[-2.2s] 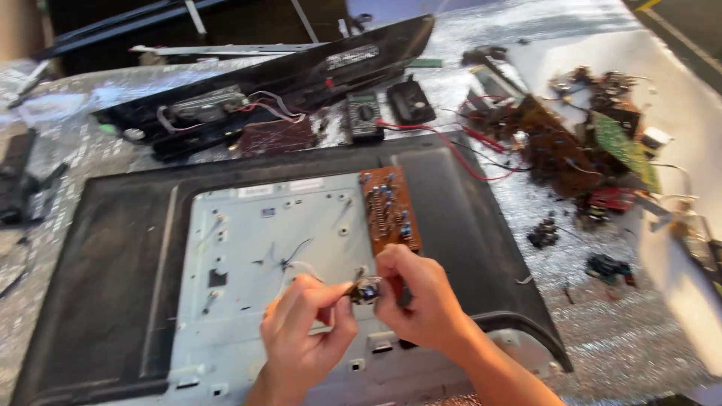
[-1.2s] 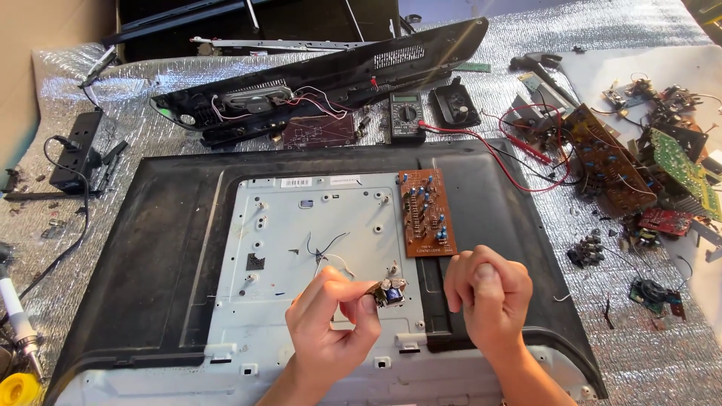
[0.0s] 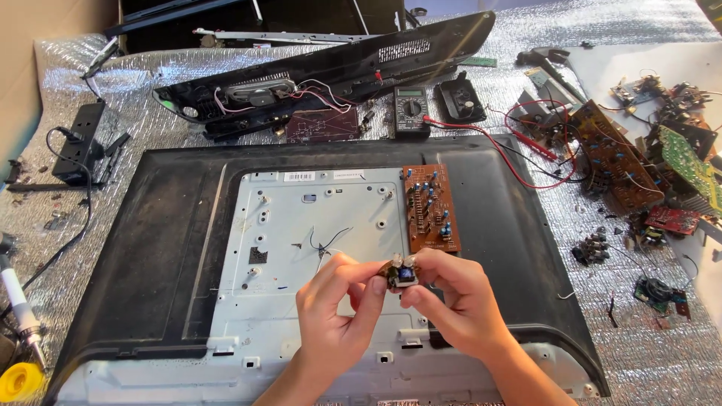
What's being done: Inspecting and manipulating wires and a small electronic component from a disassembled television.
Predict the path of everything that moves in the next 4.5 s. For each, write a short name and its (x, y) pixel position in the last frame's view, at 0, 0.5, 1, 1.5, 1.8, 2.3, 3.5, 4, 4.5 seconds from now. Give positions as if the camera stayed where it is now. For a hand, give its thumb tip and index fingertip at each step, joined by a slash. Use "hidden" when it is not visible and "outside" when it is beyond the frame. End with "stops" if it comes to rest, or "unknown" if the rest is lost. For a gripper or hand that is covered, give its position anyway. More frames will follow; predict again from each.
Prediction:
small round circuit board with components: (399, 273) (406, 271) (404, 269) (403, 276) (408, 277) (408, 283) (402, 293) (403, 282) (402, 287)
left hand: (379, 280)/(388, 272) (372, 277)/(386, 268) (381, 279)/(390, 273) (377, 277)/(386, 272) (374, 275)/(385, 272) (384, 281)/(390, 280) (378, 286)/(371, 293) (374, 297)/(374, 297) (382, 283)/(377, 289)
right hand: (408, 289)/(401, 281) (420, 285)/(413, 267) (417, 285)/(412, 265) (429, 282)/(409, 279) (421, 278)/(414, 277) (410, 296)/(418, 275) (401, 310)/(413, 286) (420, 280)/(418, 295) (403, 301)/(414, 278)

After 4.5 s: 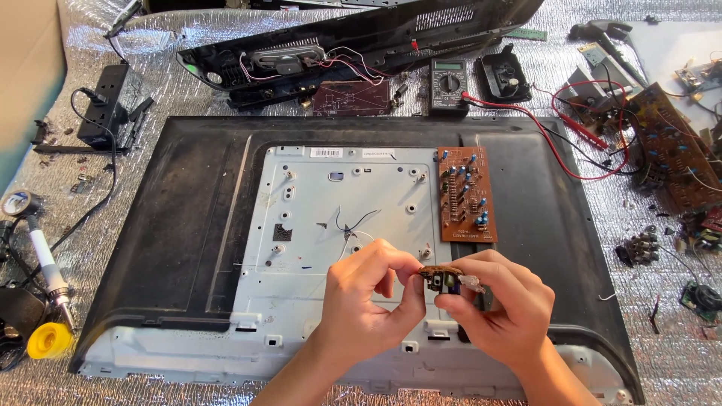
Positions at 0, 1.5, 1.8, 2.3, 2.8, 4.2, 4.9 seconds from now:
small round circuit board with components: (441, 280) (428, 272) (430, 275) (433, 274) (431, 276) (434, 275) (443, 266)
left hand: (420, 275)/(414, 280) (405, 272)/(399, 272) (416, 274)/(406, 273) (409, 274)/(405, 279) (412, 280)/(401, 284) (409, 273)/(403, 273) (419, 282)/(415, 280)
right hand: (440, 295)/(453, 271) (429, 285)/(437, 264) (433, 289)/(440, 266) (429, 292)/(437, 267) (427, 294)/(436, 270) (431, 290)/(438, 268) (453, 274)/(463, 275)

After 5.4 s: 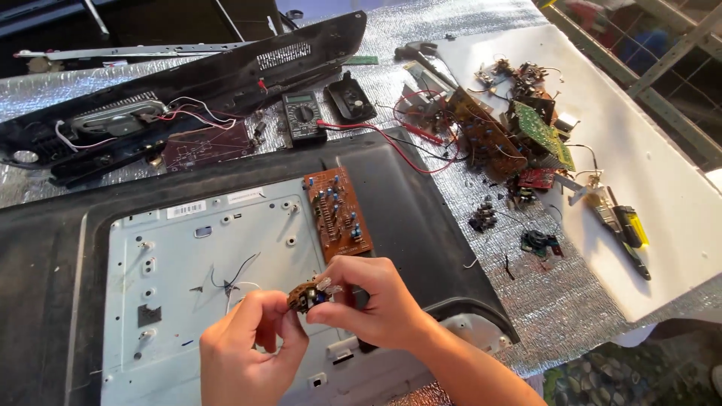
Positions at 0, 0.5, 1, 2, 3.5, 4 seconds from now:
small round circuit board with components: (308, 297) (306, 299) (314, 295) (312, 297) (328, 281) (319, 286)
left hand: (292, 315)/(291, 318) (294, 312)/(288, 314) (301, 304)/(294, 300) (289, 310)/(284, 310) (290, 310)/(288, 315) (293, 303)/(291, 305)
right hand: (308, 315)/(333, 296) (308, 324)/(319, 297) (312, 310)/(317, 288) (315, 310)/(325, 287) (338, 285)/(351, 281) (328, 298)/(336, 279)

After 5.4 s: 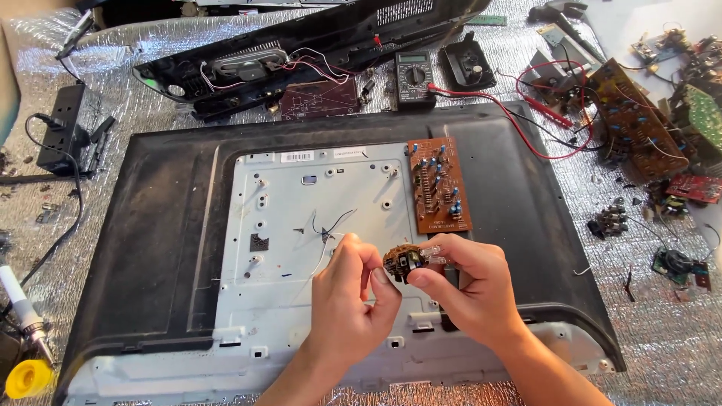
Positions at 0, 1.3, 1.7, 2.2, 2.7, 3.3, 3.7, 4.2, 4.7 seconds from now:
small round circuit board with components: (405, 263) (446, 241) (441, 243) (438, 246) (437, 259) (436, 271) (438, 274) (435, 284) (439, 290)
left hand: (380, 271)/(374, 274) (353, 269)/(371, 262) (366, 263)/(377, 257) (240, 268)/(210, 300) (418, 282)/(419, 282) (396, 280)/(415, 277) (390, 277)/(416, 277) (394, 284)/(412, 289) (396, 294)/(416, 294)
right hand: (412, 270)/(417, 264) (458, 244)/(459, 250) (455, 248)/(458, 253) (453, 250)/(458, 255) (455, 250)/(460, 263) (451, 283)/(455, 257) (455, 285)/(457, 263) (452, 299)/(452, 275) (454, 306)/(454, 279)

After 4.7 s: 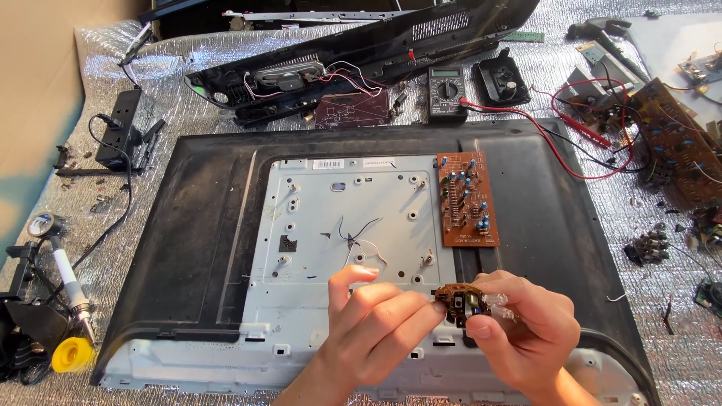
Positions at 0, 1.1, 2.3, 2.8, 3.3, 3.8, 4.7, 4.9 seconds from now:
small round circuit board with components: (459, 302) (463, 332) (450, 301) (445, 296) (442, 287) (445, 288) (453, 284) (453, 284)
left hand: (416, 302)/(436, 304) (429, 320)/(439, 332) (407, 301)/(428, 318) (430, 298)/(451, 318) (419, 290)/(448, 304) (429, 291)/(449, 304) (421, 295)/(436, 299) (421, 295)/(437, 299)
right hand: (474, 319)/(476, 293) (481, 350)/(473, 317) (465, 288)/(475, 317) (446, 275)/(476, 311) (442, 268)/(468, 306) (444, 267)/(467, 305) (467, 271)/(478, 302) (465, 273)/(477, 303)

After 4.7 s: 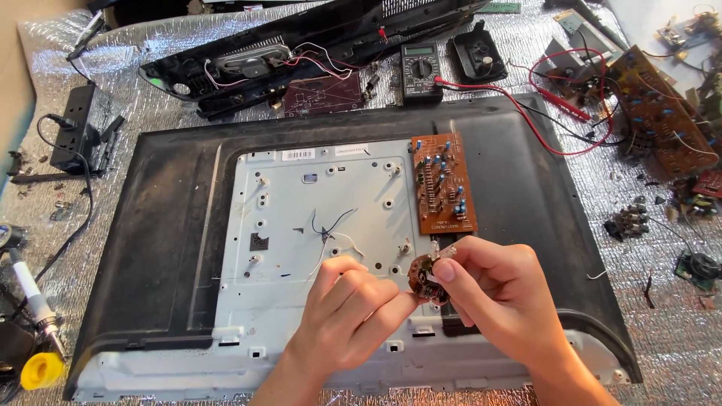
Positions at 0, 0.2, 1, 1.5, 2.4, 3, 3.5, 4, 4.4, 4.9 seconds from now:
small round circuit board with components: (428, 279) (427, 279) (429, 270) (428, 275) (432, 298) (432, 292) (417, 292) (408, 289) (402, 291) (414, 285)
left hand: (395, 293)/(410, 296) (394, 292)/(412, 296) (403, 282)/(415, 277) (399, 287)/(413, 282) (404, 305)/(406, 306) (398, 302)/(404, 291) (393, 293)/(391, 292) (386, 289)/(382, 290) (382, 286)/(380, 288) (395, 287)/(388, 291)
right hand: (442, 264)/(455, 296) (440, 266)/(454, 296) (442, 271)/(451, 287) (445, 272)/(449, 290) (454, 291)/(455, 303) (460, 294)/(444, 287) (431, 312)/(433, 278) (413, 305)/(417, 278) (407, 312)/(415, 277) (428, 298)/(432, 271)

